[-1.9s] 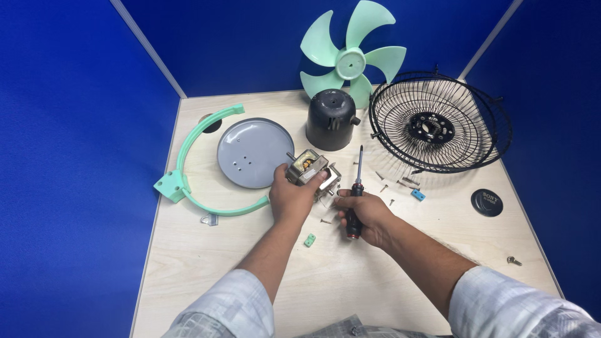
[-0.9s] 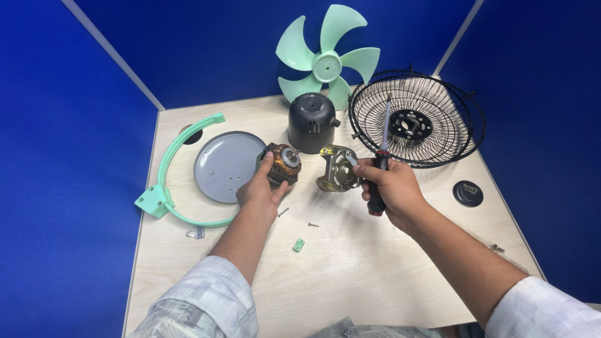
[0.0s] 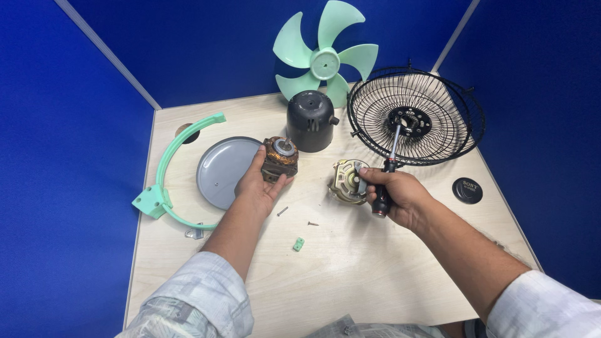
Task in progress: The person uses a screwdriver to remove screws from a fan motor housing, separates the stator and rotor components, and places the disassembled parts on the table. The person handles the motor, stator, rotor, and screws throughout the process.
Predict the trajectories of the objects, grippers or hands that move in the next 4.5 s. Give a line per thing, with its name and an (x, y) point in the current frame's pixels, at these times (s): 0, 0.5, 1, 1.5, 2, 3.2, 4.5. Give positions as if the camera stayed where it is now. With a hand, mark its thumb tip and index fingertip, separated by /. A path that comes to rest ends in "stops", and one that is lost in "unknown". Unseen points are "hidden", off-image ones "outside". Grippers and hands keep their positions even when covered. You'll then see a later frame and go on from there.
red and black screwdriver: (388, 174) (378, 169) (361, 164) (366, 179) (359, 181) (352, 167) (334, 148)
metal motor cover with bracket: (350, 181) (345, 187) (337, 189) (332, 192) stops
slotted metal motor cover: hidden hidden (275, 163) (323, 161) (326, 162) (302, 162) (309, 154)
copper-wound stator: (279, 159) (285, 160) (293, 164) (344, 161) (351, 167) hidden (288, 158)
rotor with steel shaft: (285, 146) (293, 150) (307, 161) hidden hidden hidden hidden
left hand: (264, 146)/(274, 162) (272, 147)/(274, 165) (289, 155)/(290, 176) (302, 156)/(309, 163) (295, 153)/(321, 163) (307, 166)/(293, 153) (269, 155)/(283, 146)
right hand: (364, 170)/(363, 176) (356, 178)/(355, 177) (342, 157)/(340, 162) (361, 152)/(340, 163) (356, 159)/(331, 170) (346, 163)/(342, 166) (317, 141)/(323, 141)

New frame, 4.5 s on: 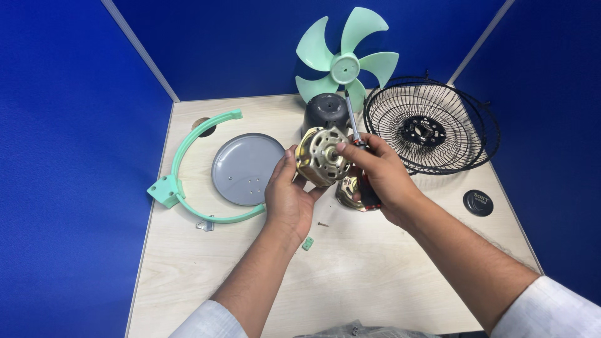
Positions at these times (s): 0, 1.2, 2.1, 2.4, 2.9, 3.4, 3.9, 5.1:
red and black screwdriver: (360, 150) (343, 150) (403, 188) (404, 194) stops
slotted metal motor cover: (328, 155) (318, 164) (310, 173) (312, 176) (320, 176) (331, 172) (314, 191) (316, 171)
copper-wound stator: (306, 158) (296, 163) (285, 178) (288, 177) (294, 177) (299, 177) (291, 177) (277, 161)
left hand: (288, 153)/(300, 145) (286, 152)/(291, 139) (269, 160)/(295, 157) (272, 166)/(298, 160) (284, 164)/(305, 158) (292, 161)/(305, 159) (284, 168)/(300, 170) (267, 155)/(283, 151)
right hand: (339, 143)/(342, 144) (327, 158)/(345, 166) (402, 197)/(408, 190) (401, 209)/(411, 197) (364, 191)/(380, 178) (305, 194)/(331, 151) (301, 219)/(311, 162) (308, 191)/(320, 149)

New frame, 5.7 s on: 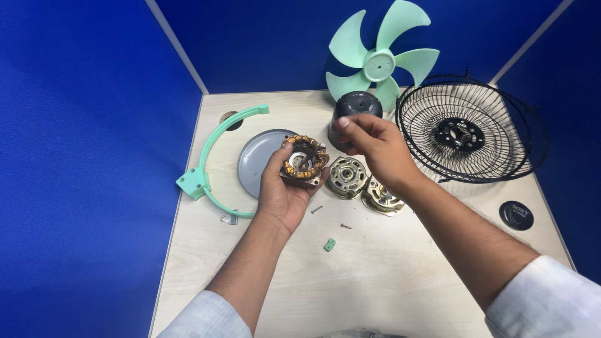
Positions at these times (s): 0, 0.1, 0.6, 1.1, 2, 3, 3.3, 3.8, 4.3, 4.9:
copper-wound stator: (303, 160) (307, 160) (323, 162) (325, 159) (370, 148) (338, 155) (312, 149) stops
rotor with steel shaft: (300, 162) (305, 163) (325, 165) (304, 167) (275, 170) (284, 172) (267, 175) (262, 176) (269, 176) (292, 186)
left hand: (287, 143)/(304, 144) (292, 142)/(307, 142) (290, 143)/(323, 147) (288, 136)/(328, 146) (285, 172)/(283, 169) (290, 177)/(277, 177) (283, 176)/(262, 176) (276, 182)/(256, 174) (288, 187)/(279, 182) (328, 213)/(322, 207)
right hand: (340, 128)/(335, 128) (330, 137)/(328, 128) (353, 136)/(340, 133) (329, 158)/(334, 139) (388, 131)/(363, 150) (331, 165)/(352, 137) (307, 169)/(320, 131) (302, 171)/(311, 131) (353, 156)/(366, 149) (389, 183)/(395, 176)

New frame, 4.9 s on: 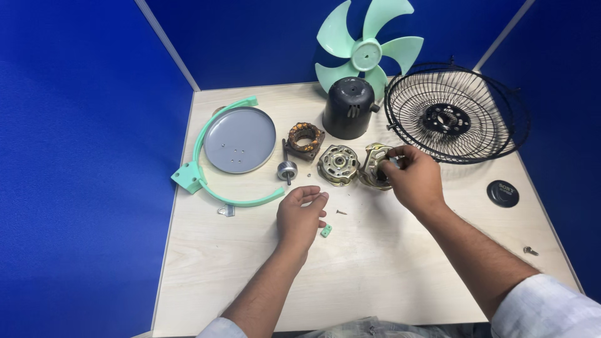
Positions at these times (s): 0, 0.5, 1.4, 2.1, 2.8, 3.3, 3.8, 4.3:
red and black screwdriver: hidden hidden (426, 178) (452, 188) (447, 181) (432, 164) (432, 154) (403, 124)
metal motor cover with bracket: (379, 166) (378, 178) (376, 136) (406, 117) (408, 104) (379, 124) (387, 127) (402, 134)
left hand: (326, 196)/(320, 191) (362, 180)/(349, 168) (342, 126)/(354, 126) (356, 132)/(356, 121) (385, 148)/(382, 136) (347, 124)/(334, 117) (340, 121)/(335, 117) (360, 122)/(356, 119)
right hand: (384, 165)/(389, 158) (381, 177)/(386, 168) (434, 194)/(448, 187) (462, 206)/(463, 206) (459, 195)/(451, 203) (449, 173)/(442, 192) (450, 170)/(439, 185) (395, 137)/(403, 151)

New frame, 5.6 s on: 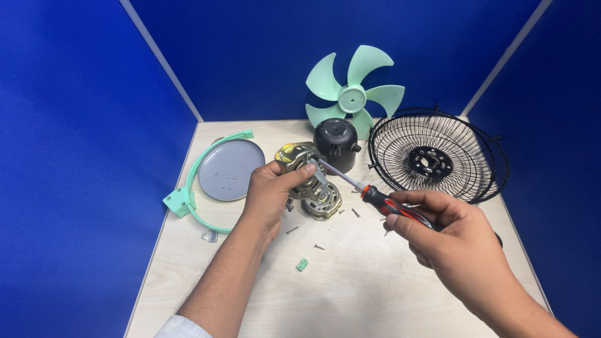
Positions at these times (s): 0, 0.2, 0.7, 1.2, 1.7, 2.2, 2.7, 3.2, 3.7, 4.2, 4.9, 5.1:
metal motor cover with bracket: (300, 167) (298, 168) (298, 167) (298, 164) (292, 169) (294, 174) stops
right hand: (393, 220)/(391, 204) (393, 222)/(392, 203) (396, 219)/(391, 204) (392, 224)/(393, 201) (420, 191)/(395, 193) (396, 222)/(390, 193) (405, 198)/(387, 202) (421, 178)/(395, 190) (396, 201)/(397, 175) (389, 211)/(393, 169) (391, 213)/(396, 170) (408, 189)/(405, 182)

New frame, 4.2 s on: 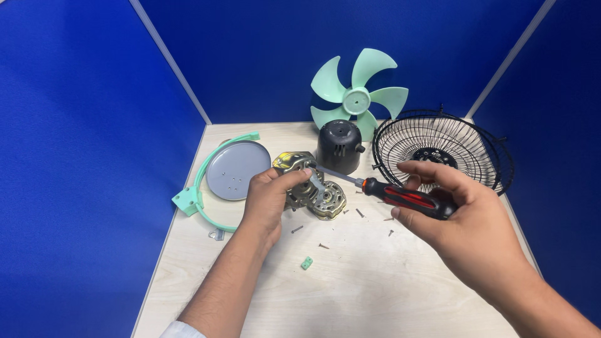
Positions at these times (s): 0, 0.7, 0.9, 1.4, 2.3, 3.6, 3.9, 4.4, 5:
red and black screwdriver: (383, 191) (386, 191) (384, 194) (386, 192) (388, 205) (404, 204) (414, 186) (367, 150) (375, 150)
metal motor cover with bracket: (297, 175) (298, 173) (298, 173) (298, 174) (311, 185) (322, 177) (321, 176) (330, 175) (334, 179)
left hand: (308, 172)/(306, 174) (308, 172)/(305, 173) (309, 170)/(306, 172) (308, 172)/(306, 175) (316, 180)/(314, 179) (329, 171)/(328, 168) (328, 170)/(327, 168) (339, 176)/(340, 178) (347, 181)/(349, 184)
right hand: (393, 209)/(397, 168) (395, 211)/(400, 169) (413, 188)/(410, 182) (401, 209)/(410, 173) (417, 188)/(400, 202) (429, 232)/(423, 203) (391, 213)/(406, 221) (345, 170)/(355, 183) (349, 173)/(356, 183)

